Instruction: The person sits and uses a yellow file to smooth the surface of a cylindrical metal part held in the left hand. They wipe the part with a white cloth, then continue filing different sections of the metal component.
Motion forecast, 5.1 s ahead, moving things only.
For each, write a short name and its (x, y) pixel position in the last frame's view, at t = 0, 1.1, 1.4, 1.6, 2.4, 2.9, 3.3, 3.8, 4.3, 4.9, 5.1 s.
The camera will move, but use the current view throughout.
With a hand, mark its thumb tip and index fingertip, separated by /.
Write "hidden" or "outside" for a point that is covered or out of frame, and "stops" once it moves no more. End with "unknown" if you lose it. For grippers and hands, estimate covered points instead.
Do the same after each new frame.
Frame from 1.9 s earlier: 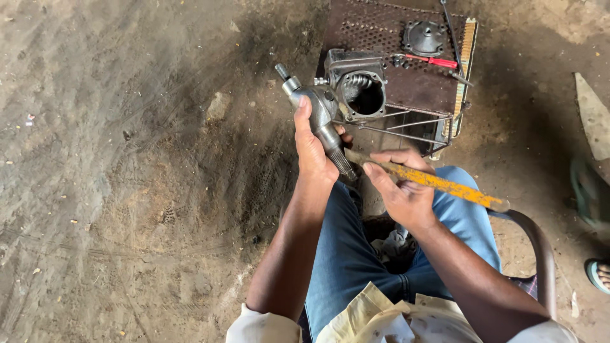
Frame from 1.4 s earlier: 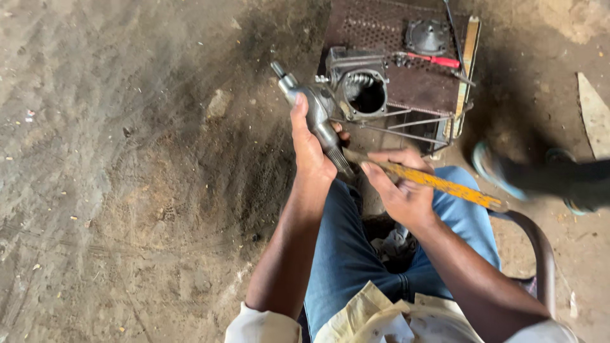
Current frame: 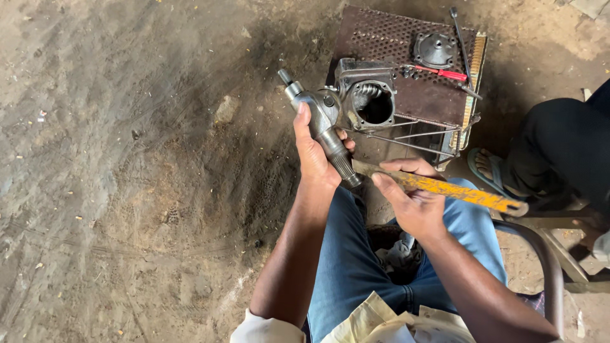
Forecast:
yellow flat file blade: (439, 188) (431, 183) (436, 185) (442, 194) (440, 196) (431, 192) (430, 194) (435, 195) (434, 198) (463, 187) (447, 193)
left hand: (299, 107)/(328, 111) (306, 109)/(335, 116) (303, 110)/(333, 115) (301, 111)/(329, 114) (297, 111)/(333, 112) (302, 110)/(334, 111) (297, 110)/(335, 112) (290, 113)/(331, 111) (291, 112)/(331, 110) (280, 117)/(332, 108) (283, 116)/(331, 106)
right hand: (379, 177)/(389, 168) (373, 173)/(382, 167) (377, 176)/(387, 168) (375, 176)/(385, 169) (378, 181)/(386, 175) (374, 173)/(381, 168) (371, 174)/(380, 167) (374, 179)/(382, 173) (373, 175)/(381, 170) (394, 180)/(407, 172) (380, 183)/(391, 176)

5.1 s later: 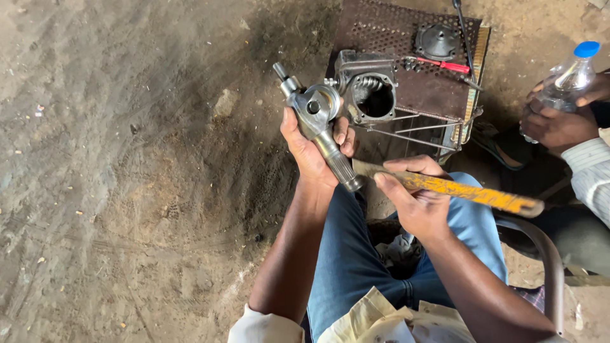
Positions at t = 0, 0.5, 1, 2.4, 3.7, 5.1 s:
yellow flat file blade: (448, 188) (437, 188) (445, 190) (431, 185) stops
right hand: (380, 177)/(392, 170) (376, 178)/(386, 172) (377, 175)/(388, 170) (368, 168)/(378, 162) (370, 172)/(378, 166) (372, 173)/(382, 168)

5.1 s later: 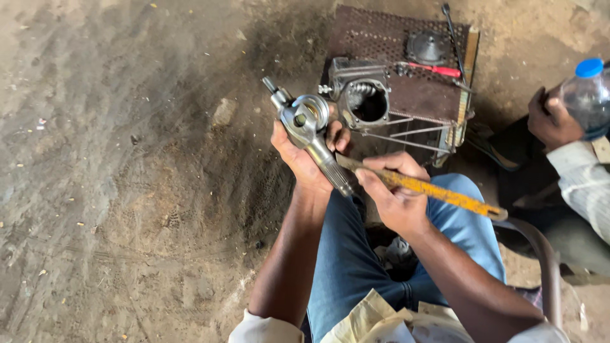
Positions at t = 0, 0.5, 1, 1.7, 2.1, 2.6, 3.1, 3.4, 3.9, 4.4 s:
steel splined shaft with roller: (308, 134) (304, 134) (304, 132) (303, 134) (304, 132) (322, 133) (306, 134) (303, 135) (308, 134) (312, 136)
yellow flat file blade: (421, 187) (438, 187) (422, 180) (458, 171) (379, 168) (369, 174) (461, 144) (449, 170) (429, 192) (421, 199)
left hand: (270, 121)/(317, 106) (265, 123)/(319, 108) (266, 121)/(312, 106) (262, 125)/(325, 107) (264, 125)/(324, 108) (277, 116)/(336, 105) (258, 118)/(325, 95) (255, 121)/(320, 97) (264, 119)/(320, 98) (268, 126)/(316, 102)
right hand: (367, 176)/(376, 171) (367, 176)/(378, 170) (365, 174)/(374, 166) (405, 168)/(396, 165) (353, 186)/(358, 193) (351, 189)/(367, 192) (446, 134)/(402, 137) (415, 161)/(405, 144) (368, 173)/(375, 164) (371, 172)/(381, 168)

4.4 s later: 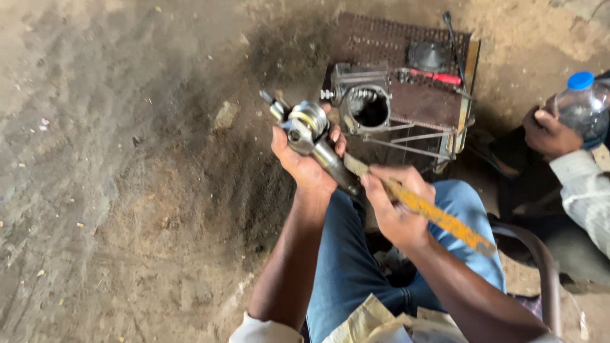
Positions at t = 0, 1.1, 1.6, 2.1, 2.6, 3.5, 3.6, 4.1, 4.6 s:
yellow flat file blade: (419, 205) (418, 207) (421, 221) (415, 217) (419, 227) (431, 229) (427, 230) (414, 226) (419, 208)
left hand: (269, 131)/(316, 109) (266, 129)/(320, 108) (264, 128)/(332, 111) (268, 122)/(340, 108) (269, 123)/(339, 110) (262, 125)/(328, 106) (262, 125)/(328, 108) (269, 126)/(335, 110) (278, 122)/(339, 111)
right hand: (370, 178)/(380, 174) (366, 180)/(376, 176) (364, 185)/(376, 183) (362, 188)/(374, 185) (361, 186)/(373, 185) (374, 194)/(388, 191) (372, 196)/(384, 192) (364, 189)/(375, 188) (366, 183)/(379, 181)

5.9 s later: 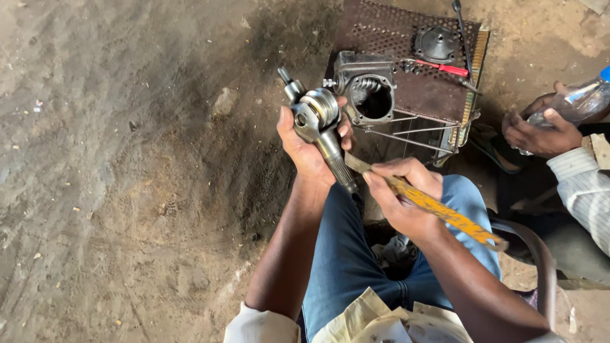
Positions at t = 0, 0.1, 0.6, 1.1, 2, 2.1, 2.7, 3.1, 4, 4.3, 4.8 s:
yellow flat file blade: (426, 203) (422, 202) (434, 207) (422, 199) (440, 200) (427, 195) (430, 202) (427, 217) (422, 203) (422, 198) (434, 202)
left hand: (278, 109)/(341, 102) (279, 109)/(338, 100) (277, 109)/(334, 98) (280, 111)/(336, 101) (280, 111)/(327, 99) (281, 110)/(331, 100) (278, 108)/(334, 99) (273, 108)/(332, 100) (288, 110)/(335, 102) (285, 110)/(331, 100) (280, 111)/(347, 100)

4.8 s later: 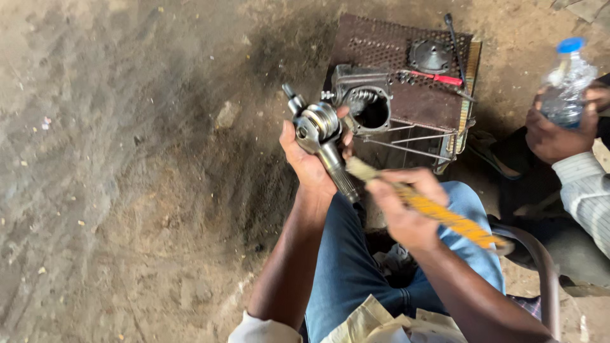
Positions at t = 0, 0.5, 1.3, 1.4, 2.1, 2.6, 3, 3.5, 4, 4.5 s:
steel splined shaft with roller: (321, 142) (311, 143) (306, 145) stops
yellow flat file blade: (429, 207) (431, 214) (424, 220) (423, 219) (411, 228) (412, 216) (427, 220) (413, 233) (408, 218) (418, 209)
left hand: (279, 124)/(343, 111) (260, 127)/(337, 104) (257, 131)/(335, 107) (260, 130)/(336, 108) (255, 139)/(324, 111) (256, 136)/(326, 106) (255, 136)/(324, 106) (261, 135)/(309, 110) (260, 137)/(325, 108) (258, 134)/(327, 106)
right hand: (376, 182)/(390, 177) (377, 199)/(386, 192) (365, 192)/(378, 189) (365, 191)/(378, 186) (361, 192)/(374, 191) (361, 188)/(372, 184) (370, 196)/(380, 190) (361, 194)/(374, 191) (359, 190)/(371, 187) (365, 184)/(376, 179)

